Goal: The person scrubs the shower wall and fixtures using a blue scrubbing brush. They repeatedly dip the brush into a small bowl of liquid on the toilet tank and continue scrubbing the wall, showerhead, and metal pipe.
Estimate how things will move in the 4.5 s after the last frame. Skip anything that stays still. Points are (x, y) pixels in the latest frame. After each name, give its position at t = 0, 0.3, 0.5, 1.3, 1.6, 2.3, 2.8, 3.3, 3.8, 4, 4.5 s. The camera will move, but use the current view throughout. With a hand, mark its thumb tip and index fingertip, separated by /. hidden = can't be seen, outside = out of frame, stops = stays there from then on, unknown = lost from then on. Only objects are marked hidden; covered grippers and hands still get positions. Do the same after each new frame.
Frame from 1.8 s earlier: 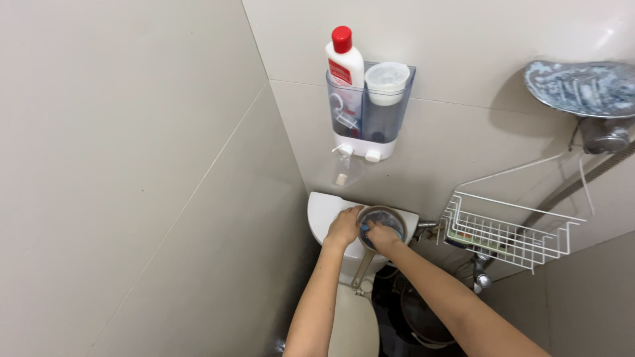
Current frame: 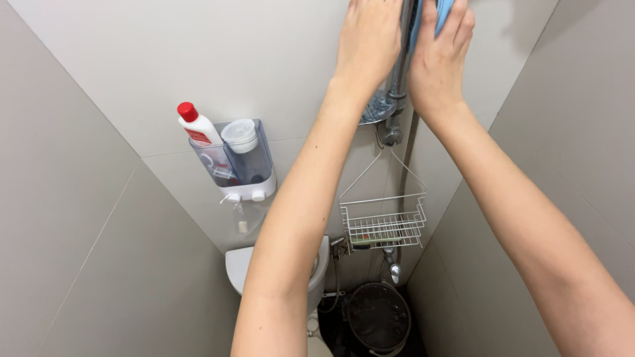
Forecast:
blue scrubbing brush: (431, 16) outside (436, 3) (432, 21) (446, 56) (440, 78) outside outside outside outside (417, 69)
right hand: (427, 45)/outside (423, 11)/outside (425, 37)/outside (435, 71)/(420, 26) (457, 56)/(459, 31) (443, 86)/(414, 85) (459, 73)/(429, 81) (466, 93)/(442, 103) (467, 101)/(442, 109) (467, 103)/(442, 111) (458, 108)/(437, 114)

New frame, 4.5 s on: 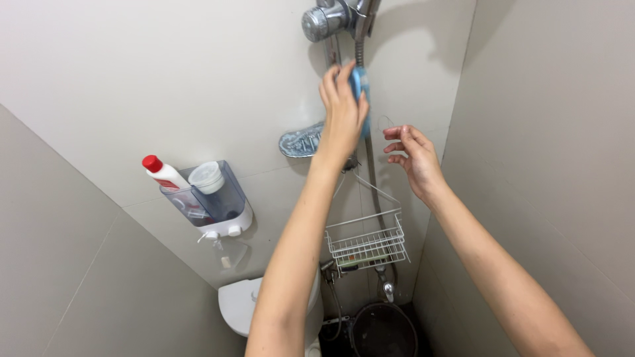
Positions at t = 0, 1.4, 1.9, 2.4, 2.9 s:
blue scrubbing brush: (360, 97) (354, 85) (366, 113) (362, 126) (362, 143)
left hand: (362, 92)/(349, 62) (306, 147)/(282, 138) (304, 146)/(279, 131) stops
right hand: (405, 126)/(390, 133) (350, 109)/(346, 79) (360, 124)/(368, 92) (357, 135)/(364, 106) (358, 154)/(362, 125)

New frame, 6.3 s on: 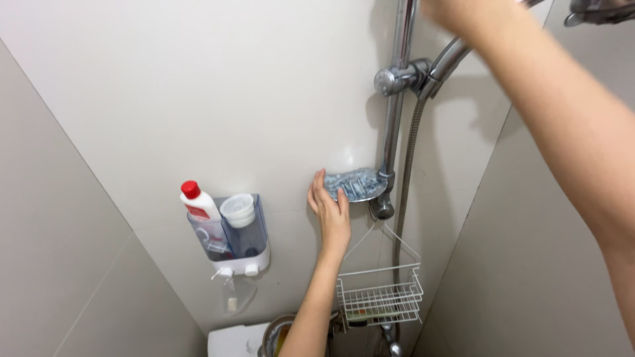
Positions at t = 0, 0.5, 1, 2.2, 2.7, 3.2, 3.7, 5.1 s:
blue scrubbing brush: hidden (397, 8) hidden (442, 95) (424, 127) (430, 102) (436, 102) (553, 89)
left hand: (341, 190)/(322, 171) (356, 150)/(335, 121) (401, 96)/(405, 51) (392, 98)/(417, 61) (392, 96)/(417, 62) (390, 94)/(418, 59) (385, 97)/(418, 60) (474, 6)/(474, 14)
right hand: (422, 8)/(401, 6) (400, 39)/(379, 20) unknown

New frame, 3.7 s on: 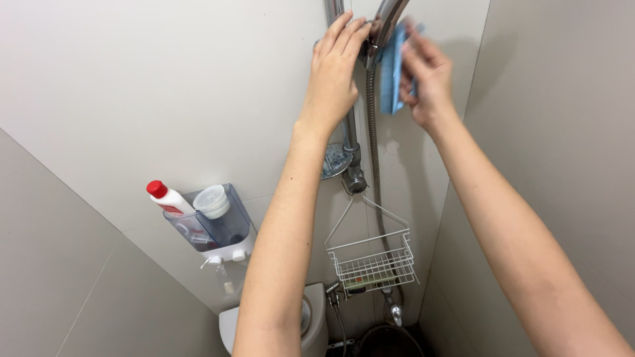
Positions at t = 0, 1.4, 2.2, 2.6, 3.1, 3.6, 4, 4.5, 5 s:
blue scrubbing brush: (398, 67) (493, 44) (499, 13) (469, 37) (509, 1) outside outside outside outside
left hand: (342, 69)/(368, 25) outside outside outside outside outside outside outside outside
right hand: (405, 46)/(406, 22) (466, 66)/(470, 46) (467, 35)/outside (455, 47)/(434, 18) (474, 41)/(456, 11) (482, 35)/outside (484, 16)/outside outside (516, 9)/outside

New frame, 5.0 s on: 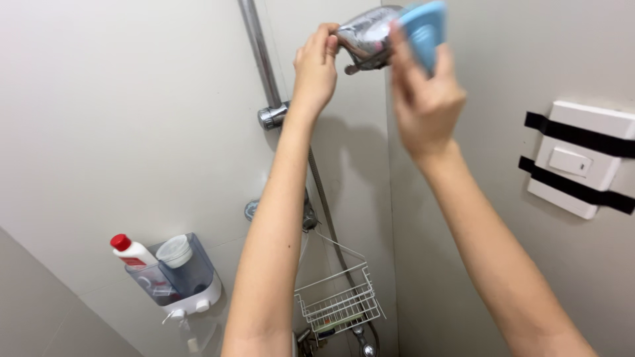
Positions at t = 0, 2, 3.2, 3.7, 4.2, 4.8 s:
blue scrubbing brush: (421, 34) (389, 63) (369, 87) (346, 160) (338, 187) (300, 187)
left hand: (334, 31)/(339, 28) (334, 39)/(335, 47) (323, 43)/(321, 44) (328, 164)/(330, 155) (324, 188)/(327, 184) (290, 179)/(283, 178)
right hand: (396, 68)/(388, 36) (370, 83)/(365, 62) (360, 108)/(356, 84) (358, 147)/(345, 138) (338, 179)/(335, 167) (325, 166)/(321, 171)

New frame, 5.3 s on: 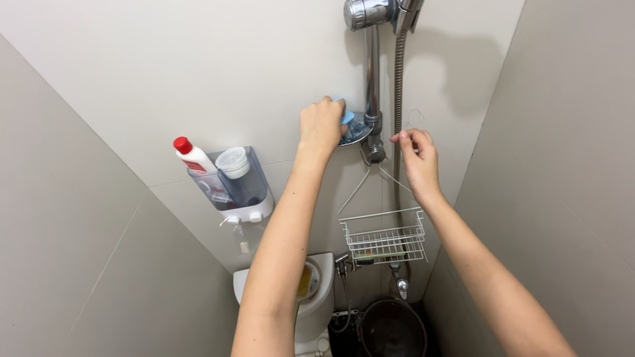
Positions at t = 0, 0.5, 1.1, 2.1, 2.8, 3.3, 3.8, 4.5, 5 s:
left hand: (345, 128)/(342, 111) (343, 131)/(342, 117) (336, 132)/(334, 119) (352, 117)/(343, 108) (352, 123)/(344, 113) (351, 136)/(353, 121) (346, 134)/(347, 120) (340, 129)/(342, 118) (334, 130)/(335, 117)
right hand: (403, 135)/(395, 141) (382, 125)/(382, 117) (367, 28)/(338, 6) (363, 26)/(356, 24) (373, 17)/(361, 24) (359, 29)/(355, 28) (363, 25)/(358, 27) stops

